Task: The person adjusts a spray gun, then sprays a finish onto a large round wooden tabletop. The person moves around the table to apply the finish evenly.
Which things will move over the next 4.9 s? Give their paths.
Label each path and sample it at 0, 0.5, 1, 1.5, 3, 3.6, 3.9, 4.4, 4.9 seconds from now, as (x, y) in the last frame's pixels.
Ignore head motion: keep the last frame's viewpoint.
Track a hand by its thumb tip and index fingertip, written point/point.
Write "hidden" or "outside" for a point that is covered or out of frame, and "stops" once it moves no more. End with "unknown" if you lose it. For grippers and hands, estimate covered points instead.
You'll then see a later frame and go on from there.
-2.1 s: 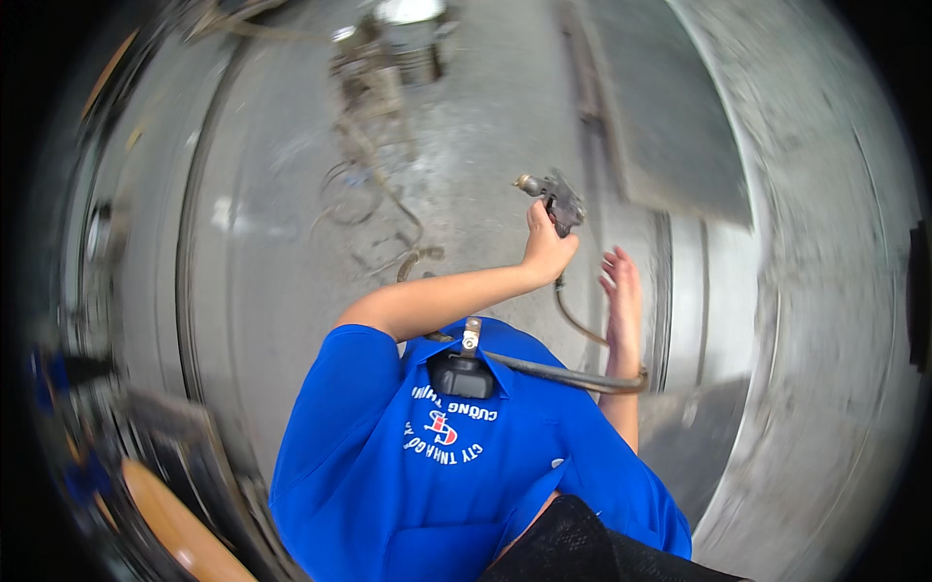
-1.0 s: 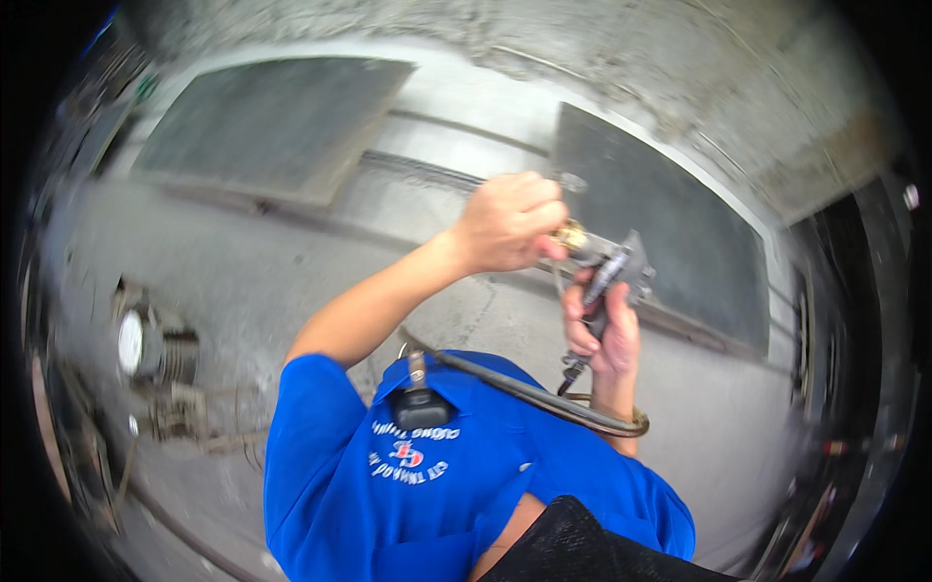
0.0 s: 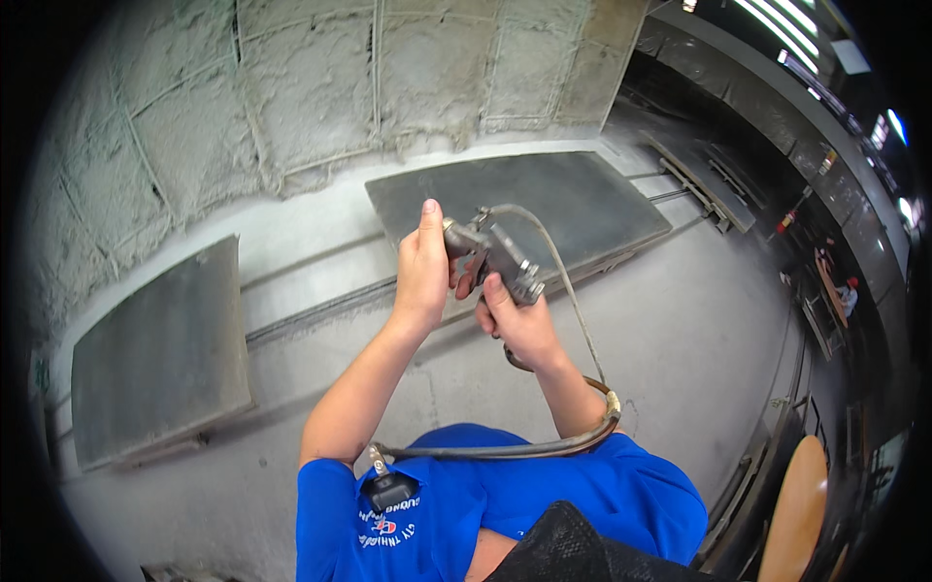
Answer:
gray metal spray gun: (495, 259) (516, 205) (635, 29) (615, 23) outside (644, 28) (559, 113) (550, 114) (499, 145)
gray and brown hose bundle: (524, 450) (528, 434) (561, 411) (562, 418) (606, 409) (562, 432) (543, 428) (543, 410) (507, 398)
left hand: (426, 200)/(464, 248) (460, 124)/(476, 179) (339, 3)/outside outside (579, 284)/(594, 261) (474, 60)/(496, 62) (466, 56)/(493, 73) (465, 49)/(448, 113) (446, 109)/(411, 138)
right hand: (490, 273)/(467, 265) (519, 215)/(480, 206) (670, 27)/(605, 44) (645, 18)/(571, 41) unknown

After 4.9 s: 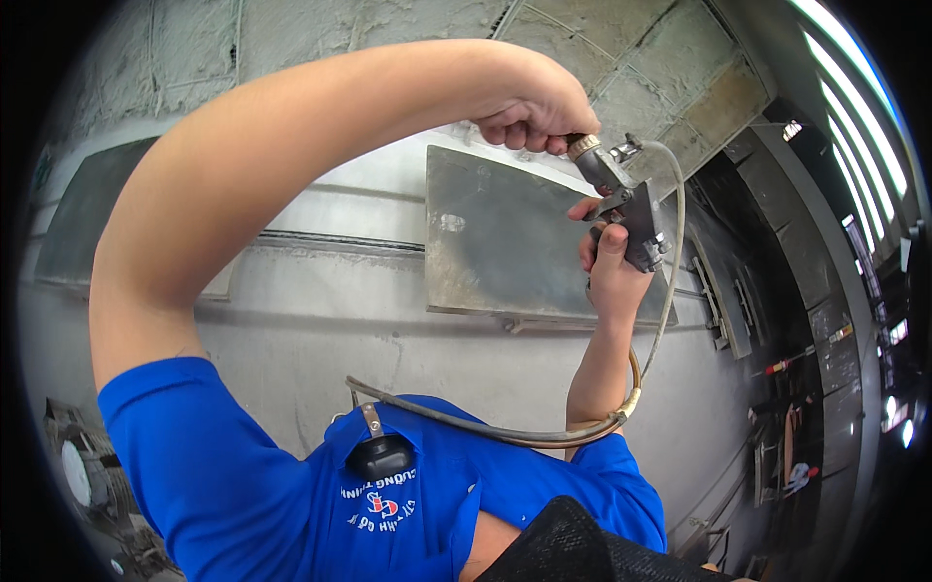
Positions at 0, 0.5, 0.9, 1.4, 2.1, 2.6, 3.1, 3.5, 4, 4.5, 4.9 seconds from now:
gray metal spray gun: (626, 208) (712, 132) (833, 80) (838, 71) (825, 73) (820, 113) (763, 317) (656, 506) outside outside outside
gray and brown hose bundle: (517, 436) (544, 417) (605, 412) (700, 398) (704, 396) (610, 434) (498, 461) (548, 489) (628, 564) outside outside
left hand: (594, 144)/(554, 153) (628, 105)/(622, 138) (670, 351)/(676, 343) (664, 412)/(680, 399) (667, 398)/(684, 383) (599, 356)/(624, 341) (416, 366)/(410, 367) (602, 369)/(574, 352) (676, 495)/(661, 477) (695, 559)/(691, 551) (721, 581)/(714, 578)
right hand: (617, 231)/(595, 201) (730, 143)/(676, 123) (833, 76)/(803, 77) (835, 58)/(804, 64) (829, 64)/(799, 70) (829, 113)/(793, 111) (770, 322)/(740, 316) (666, 500)/(652, 489) outside/(646, 578) outside outside

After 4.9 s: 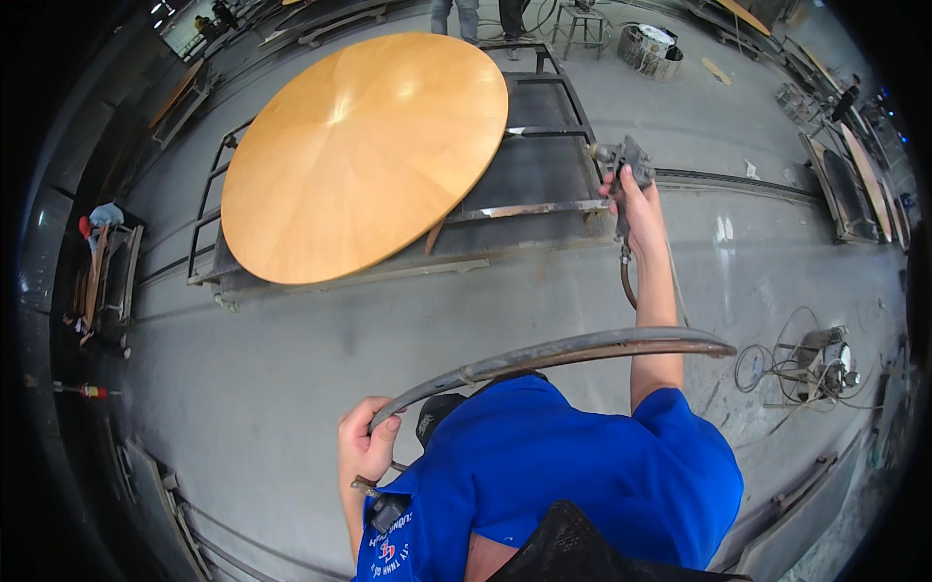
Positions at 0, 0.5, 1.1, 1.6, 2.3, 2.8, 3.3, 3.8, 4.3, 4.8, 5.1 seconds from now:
gray metal spray gun: (626, 160) (542, 92) (475, 79) (299, 111) (224, 160) (361, 106) (521, 81) (369, 111) (232, 152) (287, 131) (378, 87)
gray and brown hose bundle: (553, 351) (417, 222) (357, 197) (252, 227) (240, 244) (332, 225) (408, 222) (302, 210) (242, 241) (273, 237) (297, 242)
left hand: (400, 415)/(398, 410) (293, 284)/(303, 295) (259, 242)/(269, 255) (205, 290)/(217, 297) (196, 316)/(212, 324) (244, 274)/(257, 294) (288, 252)/(298, 272) (239, 260)/(249, 272) (194, 315)/(214, 323) (212, 298)/(233, 311) (209, 289)/(226, 302)
right hand: (625, 169)/(617, 169) (533, 92)/(542, 94) (466, 82)/(474, 79) (293, 116)/(302, 113) (219, 164)/(226, 155) (354, 110)/(366, 99) (508, 80)/(528, 77) (359, 116)/(368, 115) (227, 156)/(234, 155) (279, 138)/(289, 127) (365, 94)/(384, 81)

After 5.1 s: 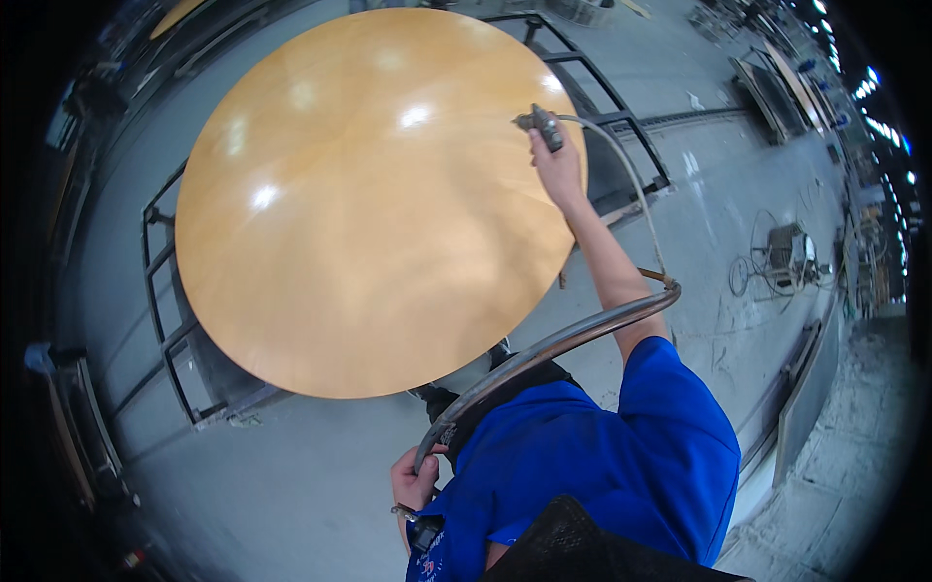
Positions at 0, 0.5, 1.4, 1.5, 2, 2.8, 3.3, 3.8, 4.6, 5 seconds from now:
gray metal spray gun: (543, 127) (592, 155) (285, 321) (301, 310) (621, 178) (435, 287) (354, 376) (660, 244) (466, 364) (397, 422)
gray and brown hose bundle: (546, 348) (568, 371) (447, 476) (456, 475) (599, 389) (506, 489) (493, 495) (615, 456) (559, 527) (527, 536)
left hand: (433, 459)/(443, 452) (450, 482)/(455, 469) outside/(431, 554) outside/(432, 550) (462, 498)/(480, 470) (416, 560)/(440, 536) outside/(439, 556) (484, 542)/(501, 517) outside/(498, 570) outside/(477, 581)
right hand: (530, 135)/(541, 116) (581, 158)/(589, 146) (276, 338)/(278, 322) (294, 328)/(296, 309) (610, 182)/(617, 167) (431, 301)/(434, 288) (352, 391)/(349, 366) (649, 250)/(659, 232) (464, 378)/(463, 360) (397, 437)/(395, 412)

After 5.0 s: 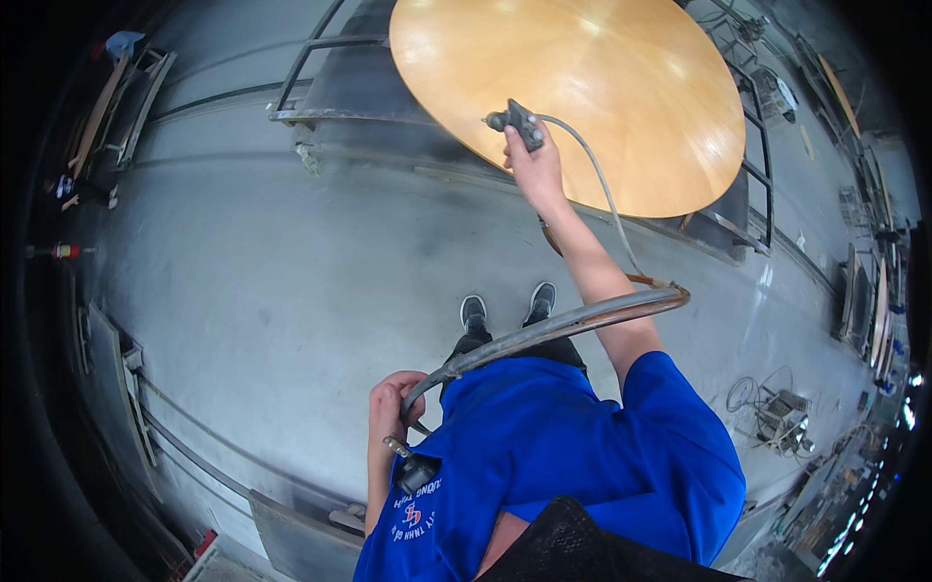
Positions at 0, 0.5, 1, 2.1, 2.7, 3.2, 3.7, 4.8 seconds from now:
gray metal spray gun: (520, 124) (729, 228) (717, 234) (721, 262) (684, 301) (478, 249) (334, 106) (654, 354)
gray and brown hose bundle: (539, 333) (627, 378) (637, 389) (621, 405) (593, 430) (393, 423) (362, 303) (515, 441)
left hand: (382, 383)/(424, 382) (475, 349)/(491, 362) (494, 356)/(507, 370) (495, 375)/(503, 387) (470, 387)/(477, 398) (278, 416)/(311, 424) (266, 383)/(300, 388) (409, 384)/(411, 402)
right hand: (512, 130)/(520, 121) (721, 223)/(732, 219) (712, 235)/(719, 229) (714, 259)/(725, 253) (677, 301)/(691, 293) (466, 254)/(493, 237) (326, 116)/(339, 92) (647, 353)/(655, 346)

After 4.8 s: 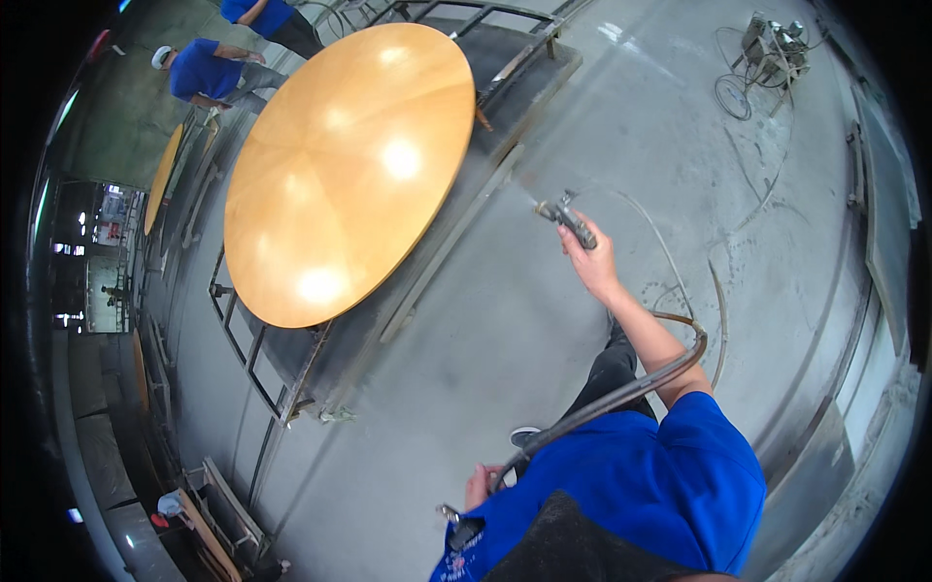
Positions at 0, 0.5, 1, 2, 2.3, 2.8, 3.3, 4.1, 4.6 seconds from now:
gray metal spray gun: (568, 220) (589, 89) outside outside outside outside outside outside outside
gray and brown hose bundle: (612, 399) (694, 223) (614, 51) outside outside outside outside hidden hidden
left hand: (479, 462)/(508, 467) (566, 235)/(589, 259) (515, 71)/(543, 92) outside/(551, 3) outside outside outside outside outside
right hand: (558, 230)/(564, 213) (585, 92)/(579, 89) outside outside outside outside outside outside outside

